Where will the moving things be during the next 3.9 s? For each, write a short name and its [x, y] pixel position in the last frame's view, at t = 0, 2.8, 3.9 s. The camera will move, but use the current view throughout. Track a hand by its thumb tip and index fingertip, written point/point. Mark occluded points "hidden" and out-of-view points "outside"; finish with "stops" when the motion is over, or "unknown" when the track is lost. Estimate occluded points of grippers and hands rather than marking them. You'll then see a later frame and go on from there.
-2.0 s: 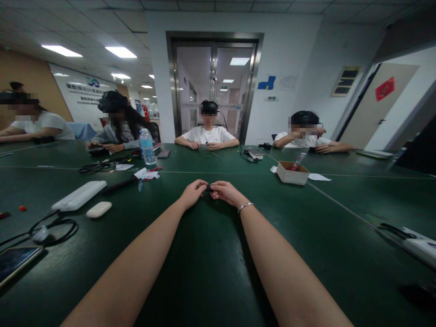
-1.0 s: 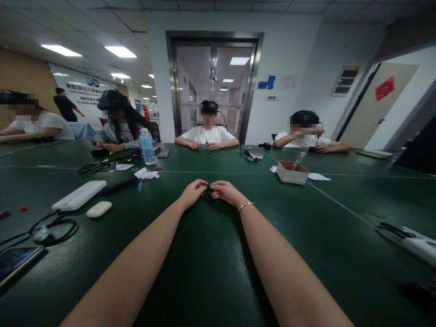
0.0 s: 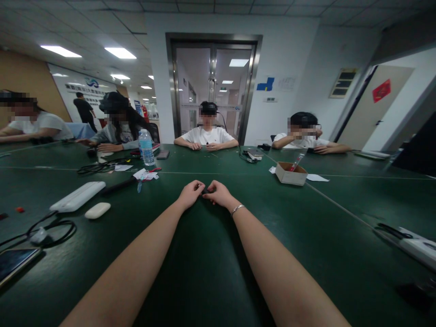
left hand: [205, 186]/[205, 187] [142, 209]/[146, 199] [206, 193]/[207, 190]

